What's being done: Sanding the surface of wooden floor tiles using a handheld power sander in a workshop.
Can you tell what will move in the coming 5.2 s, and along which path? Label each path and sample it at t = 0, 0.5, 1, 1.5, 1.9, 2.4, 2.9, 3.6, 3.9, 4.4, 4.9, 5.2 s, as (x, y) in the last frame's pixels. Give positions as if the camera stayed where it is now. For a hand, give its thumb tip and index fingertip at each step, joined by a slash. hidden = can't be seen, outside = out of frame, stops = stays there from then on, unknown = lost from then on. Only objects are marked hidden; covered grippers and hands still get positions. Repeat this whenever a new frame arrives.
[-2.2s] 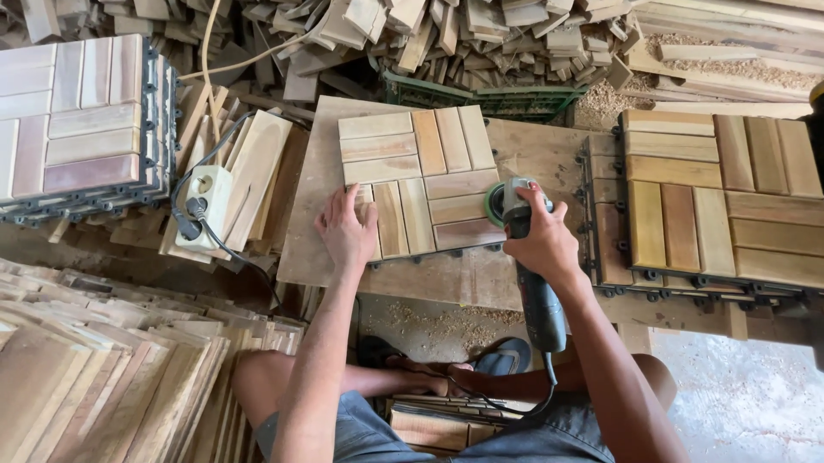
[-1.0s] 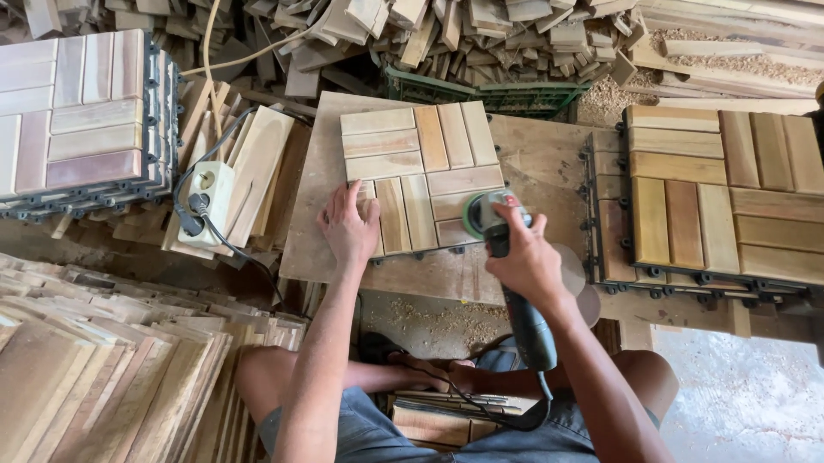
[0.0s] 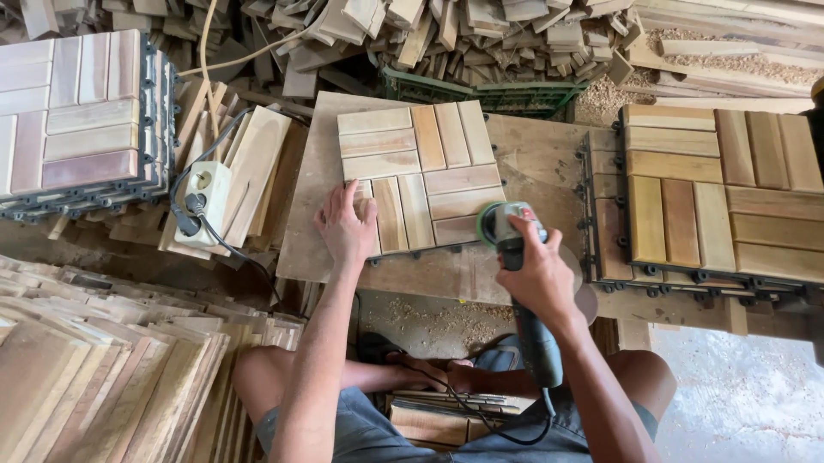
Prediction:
blue-grey power sander with green pad: (525, 289) (491, 297) (542, 282) (479, 287) (525, 283) (491, 283) (526, 279) (482, 283) (526, 271) (490, 271) (524, 260) (527, 257)
right hand: (502, 271)/(513, 223) (466, 288)/(466, 236) (523, 263)/(536, 212) (453, 276)/(450, 224) (501, 267)/(509, 218) (468, 272)/(467, 220) (502, 260)/(510, 213) (455, 269)/(453, 217) (504, 255)/(512, 204) (464, 253)/(466, 206) (501, 243)/(509, 192) (505, 240)/(515, 188)

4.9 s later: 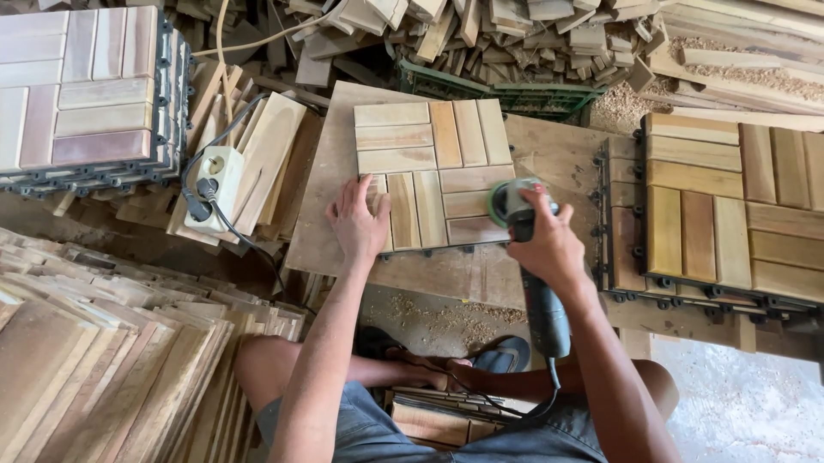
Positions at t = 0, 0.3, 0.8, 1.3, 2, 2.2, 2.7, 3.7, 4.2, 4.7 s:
blue-grey power sander with green pad: (537, 266) (540, 264) (504, 262) (534, 255) (536, 247) (544, 245) (494, 243) (483, 233) (507, 231) (532, 231)
right hand: (515, 248)/(526, 197) (520, 245)/(532, 193) (477, 244)/(482, 197) (512, 235)/(523, 183) (515, 223)/(527, 177) (523, 224)/(540, 173) (467, 222)/(472, 172) (458, 217)/(460, 164) (483, 215)/(487, 161) (508, 214)/(517, 161)

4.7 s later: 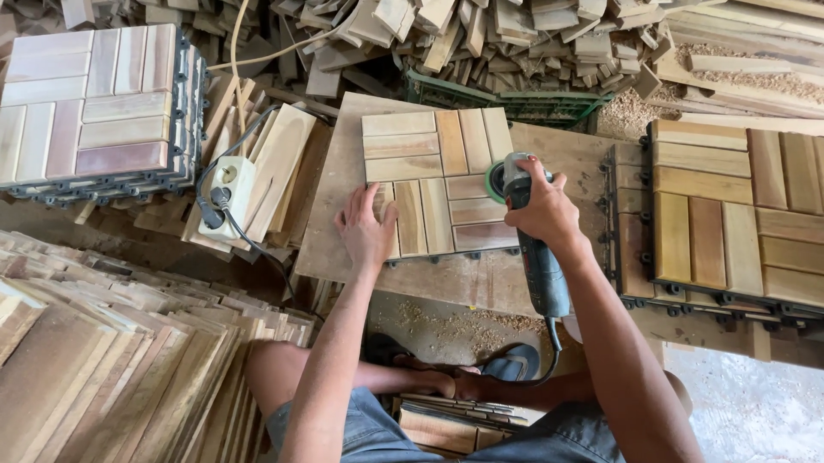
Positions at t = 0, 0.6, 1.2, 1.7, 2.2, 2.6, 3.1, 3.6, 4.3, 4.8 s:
blue-grey power sander with green pad: (536, 235) (522, 237) (496, 240) (530, 238) (512, 240) (483, 244) (524, 240) (516, 244) (493, 248) (514, 247)
right hand: (511, 218)/(520, 166) (498, 220)/(507, 169) (470, 222)/(471, 170) (510, 218)/(520, 168) (489, 219)/(497, 171) (459, 225)/(458, 175) (501, 222)/(510, 170) (494, 225)/(502, 174) (470, 230)/(470, 178) (489, 229)/(492, 177)

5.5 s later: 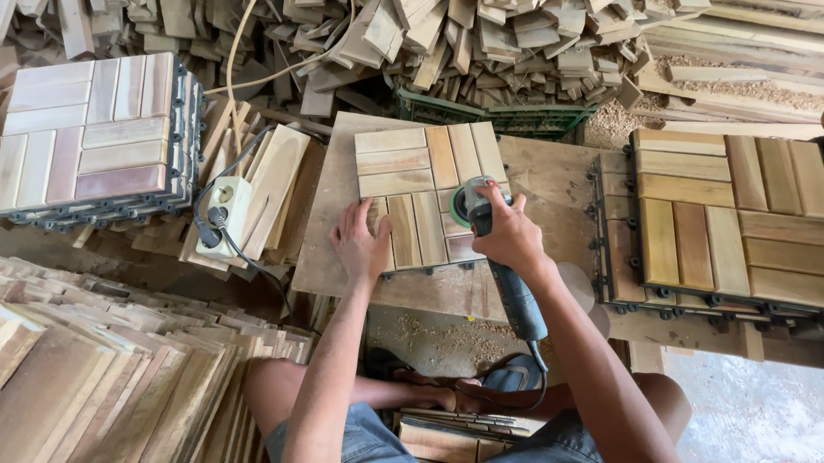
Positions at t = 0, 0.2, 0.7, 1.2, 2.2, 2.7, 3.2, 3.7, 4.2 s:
blue-grey power sander with green pad: (502, 258) (500, 259) (502, 261) (506, 263) (508, 265) (511, 264) (506, 266) (489, 279) (522, 274)
right hand: (477, 242)/(479, 191) (474, 242)/(475, 193) (473, 244)/(477, 195) (481, 246)/(483, 197) (484, 250)/(483, 199) (485, 248)/(486, 197) (480, 252)/(482, 200) (464, 268)/(458, 214) (500, 263)/(501, 208)

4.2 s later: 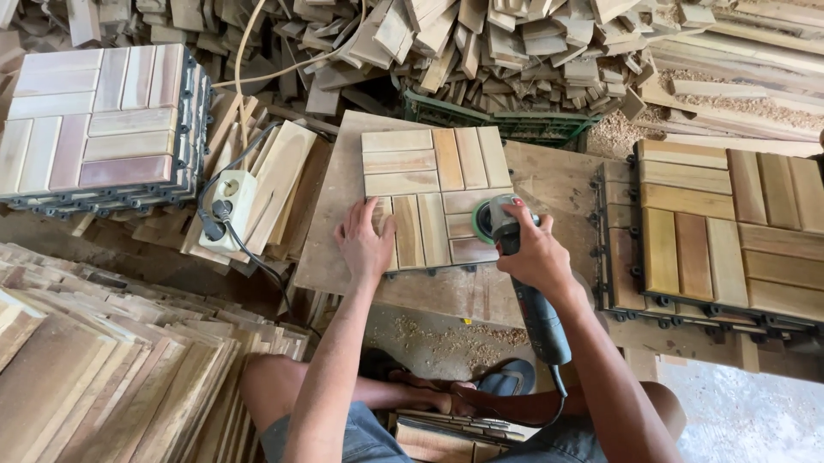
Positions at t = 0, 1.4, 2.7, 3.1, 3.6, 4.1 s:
blue-grey power sander with green pad: (525, 278) (504, 298) (529, 309) (536, 307) (520, 314) (536, 311)
right hand: (504, 266)/(506, 211) (478, 282)/(481, 234) (506, 292)/(512, 242) (513, 288)/(522, 239) (496, 297)/(500, 246) (511, 292)/(520, 243)

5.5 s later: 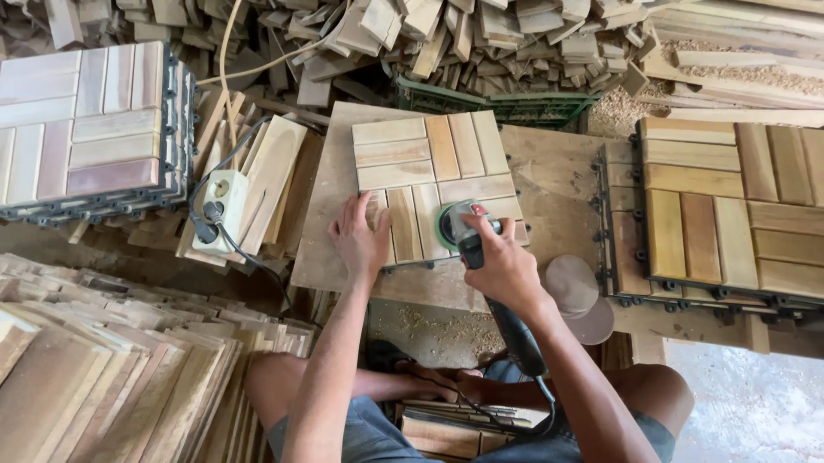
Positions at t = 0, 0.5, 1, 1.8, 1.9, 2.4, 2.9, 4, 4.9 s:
blue-grey power sander with green pad: (493, 286) (550, 267) (481, 272) (496, 254) (488, 250) (534, 236) (490, 234) (554, 245) (549, 256)
right hand: (468, 273)/(465, 219) (528, 253)/(537, 196) (454, 262)/(451, 206) (469, 236)/(474, 188) (460, 233)/(461, 183) (513, 221)/(522, 167) (463, 216)/(463, 168) (530, 227)/(542, 175) (527, 237)/(536, 186)

